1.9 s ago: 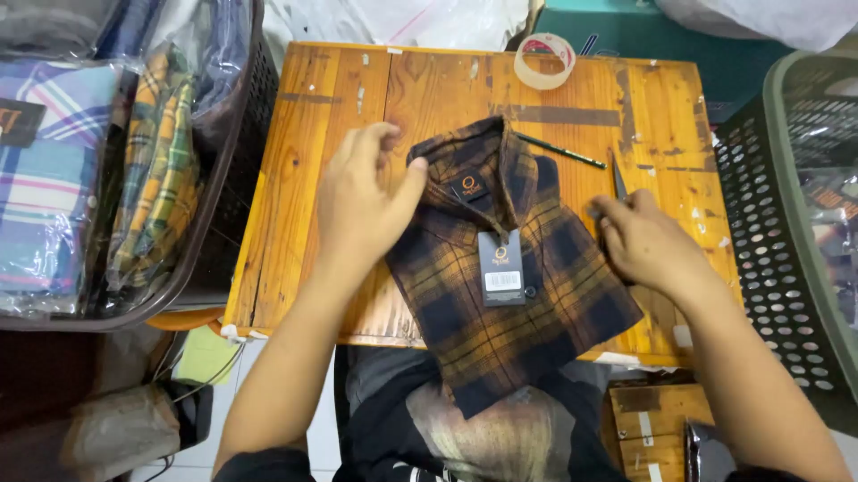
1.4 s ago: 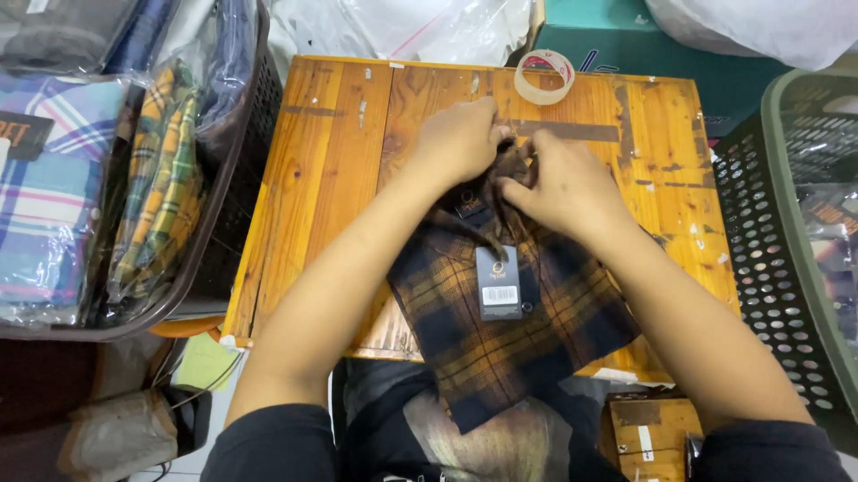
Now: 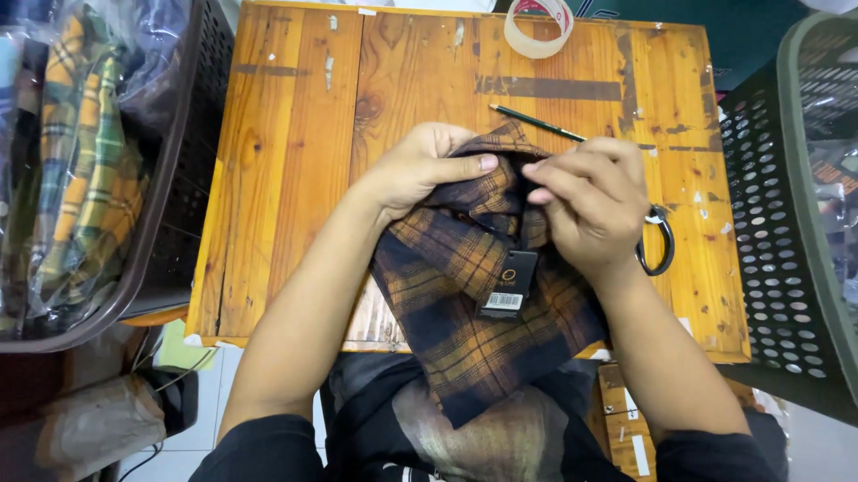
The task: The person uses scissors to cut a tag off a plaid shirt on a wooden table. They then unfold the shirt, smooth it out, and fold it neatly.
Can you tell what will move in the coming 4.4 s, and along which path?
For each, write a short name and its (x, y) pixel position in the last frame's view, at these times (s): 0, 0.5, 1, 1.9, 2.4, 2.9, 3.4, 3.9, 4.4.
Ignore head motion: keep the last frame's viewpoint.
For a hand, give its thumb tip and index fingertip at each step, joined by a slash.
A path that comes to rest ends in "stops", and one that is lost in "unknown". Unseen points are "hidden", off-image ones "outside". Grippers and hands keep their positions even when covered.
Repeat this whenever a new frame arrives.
left hand: (504, 163)/(509, 159) (500, 167)/(498, 136) (493, 164)/(496, 135) (490, 177)/(507, 170) (492, 167)/(501, 154) (488, 164)/(496, 152) (484, 152)/(479, 147) (478, 145)/(475, 136) (510, 167)/(506, 156)
right hand: (525, 189)/(526, 170) (501, 191)/(504, 190) (560, 166)/(544, 187) (542, 194)/(529, 156) (556, 168)/(556, 143) (531, 175)/(531, 184) (549, 186)/(573, 149) (546, 182)/(533, 161) (554, 164)/(539, 173)

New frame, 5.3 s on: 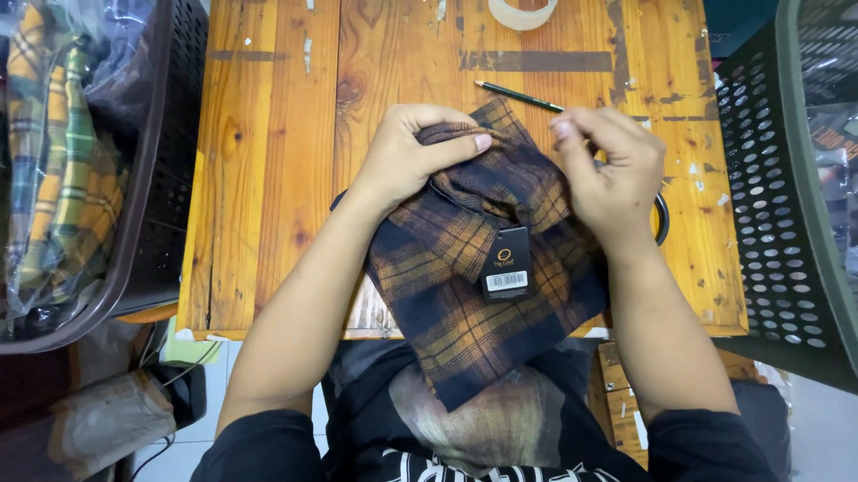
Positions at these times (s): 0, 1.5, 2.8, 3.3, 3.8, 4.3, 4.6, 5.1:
left hand: (495, 146)/(492, 131) (480, 135)/(482, 129) (479, 133)/(481, 125) (484, 137)/(473, 89) (481, 207)/(471, 199) (471, 279)/(424, 180) (441, 267)/(453, 250) (382, 283)/(402, 286)
right hand: (560, 120)/(548, 125) (581, 192)/(590, 192) (612, 165)/(617, 194) (525, 206)/(517, 158) (522, 182)/(523, 161) (545, 191)/(520, 144) (546, 179)/(525, 129) (540, 196)/(532, 142)

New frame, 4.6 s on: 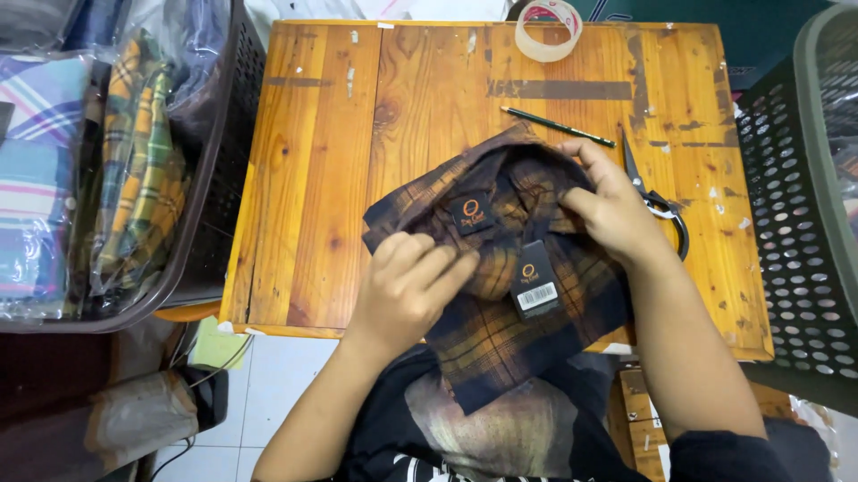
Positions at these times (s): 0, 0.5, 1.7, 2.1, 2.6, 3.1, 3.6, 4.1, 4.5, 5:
left hand: (466, 270)/(477, 255) (411, 284)/(430, 287) (420, 295)/(430, 281) (447, 301)/(460, 289) (443, 288)/(458, 273) (422, 282)/(443, 269) (420, 286)/(436, 262) (471, 308)/(439, 252) (487, 309)/(462, 269) (489, 312)/(462, 274)
right hand: (566, 197)/(547, 150) (559, 209)/(553, 160) (445, 364)/(448, 330) (476, 307)/(480, 288) (479, 276)/(477, 286) (657, 228)/(641, 272) (503, 326)/(504, 277) (490, 309)/(500, 289) (494, 298)/(494, 295) (529, 290)/(516, 297)

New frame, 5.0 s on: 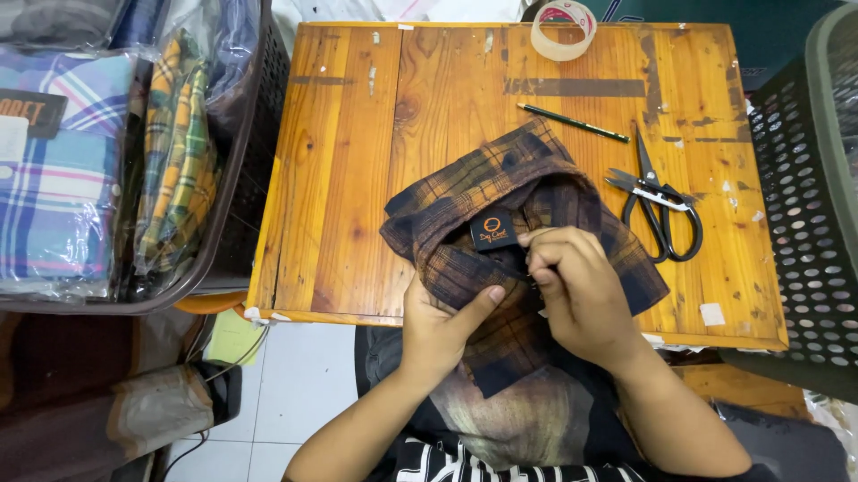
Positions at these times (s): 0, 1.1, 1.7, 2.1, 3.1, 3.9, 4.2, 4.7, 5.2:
left hand: (504, 290)/(477, 255) (483, 295)/(473, 271) (486, 300)/(478, 272) (479, 304)/(475, 279) (485, 303)/(485, 289) (520, 285)/(501, 259) (514, 281)/(491, 253) (497, 279)/(480, 249) (506, 267)/(492, 252)
right hand: (542, 266)/(530, 274) (546, 276)/(545, 270) (547, 270)/(578, 294) (544, 285)/(575, 296) (555, 288)/(551, 282) (541, 298)/(550, 303) (546, 293)/(529, 274) (535, 285)/(539, 288) (529, 273)/(528, 267)

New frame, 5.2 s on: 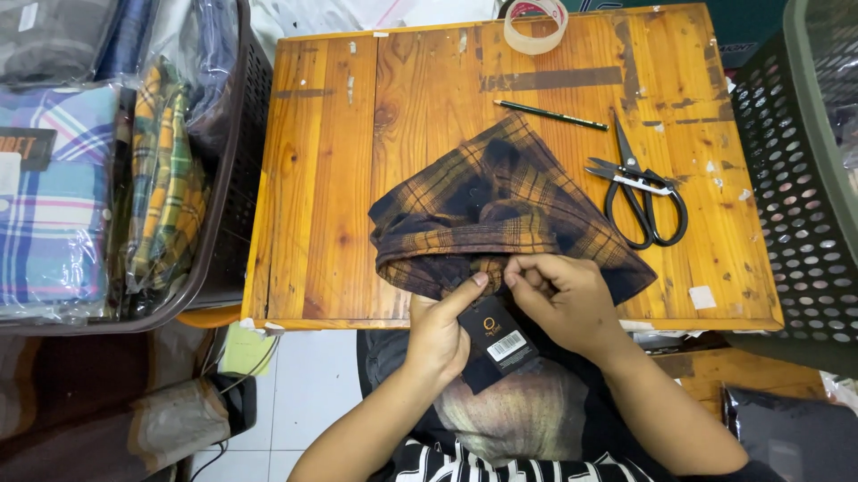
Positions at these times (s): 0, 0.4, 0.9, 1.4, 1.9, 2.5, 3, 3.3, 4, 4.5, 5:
small thread snips: (629, 178) (629, 178) (629, 178) (629, 178) (629, 178) (629, 178) (629, 178) (621, 183) (545, 287) (531, 279) (534, 285)
left hand: (486, 273)/(471, 258) (492, 278)/(473, 258) (482, 308)/(391, 280) (490, 276)/(502, 252) (487, 268)/(507, 262) (509, 284)/(518, 263) (519, 281)/(518, 266) (520, 278)/(517, 261) (514, 275)/(509, 262) (509, 267)/(505, 264) (502, 272)/(505, 269)
right hand: (510, 277)/(508, 271) (505, 284)/(506, 267) (518, 265)/(513, 266) (513, 265)/(512, 261) (498, 214)/(481, 204) (504, 206)/(501, 186) (524, 197)/(521, 150) (625, 202)/(630, 177) (557, 288)/(542, 289) (548, 278)/(536, 303) (551, 288)/(545, 310)

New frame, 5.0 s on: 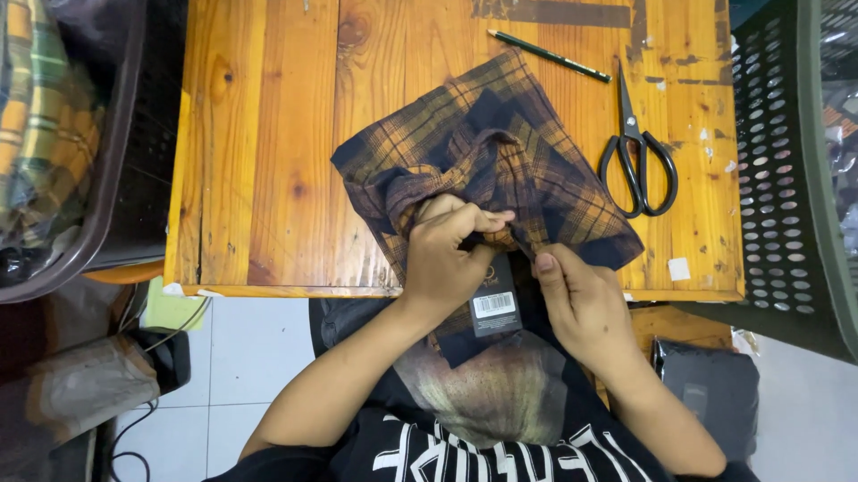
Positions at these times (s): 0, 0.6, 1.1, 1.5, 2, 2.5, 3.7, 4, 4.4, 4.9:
small thread snips: (528, 250) (526, 244) (529, 246) (527, 248) (525, 250) (554, 250) (532, 225) (535, 232) (528, 230) (550, 220)
right hand: (549, 255)/(535, 278) (549, 252)/(531, 283) (556, 243)/(532, 278) (547, 253)/(533, 281) (546, 257)/(534, 284) (587, 203)/(599, 264) (541, 184)/(586, 242) (547, 191)/(582, 247) (539, 189)/(587, 240) (572, 176)/(608, 234)

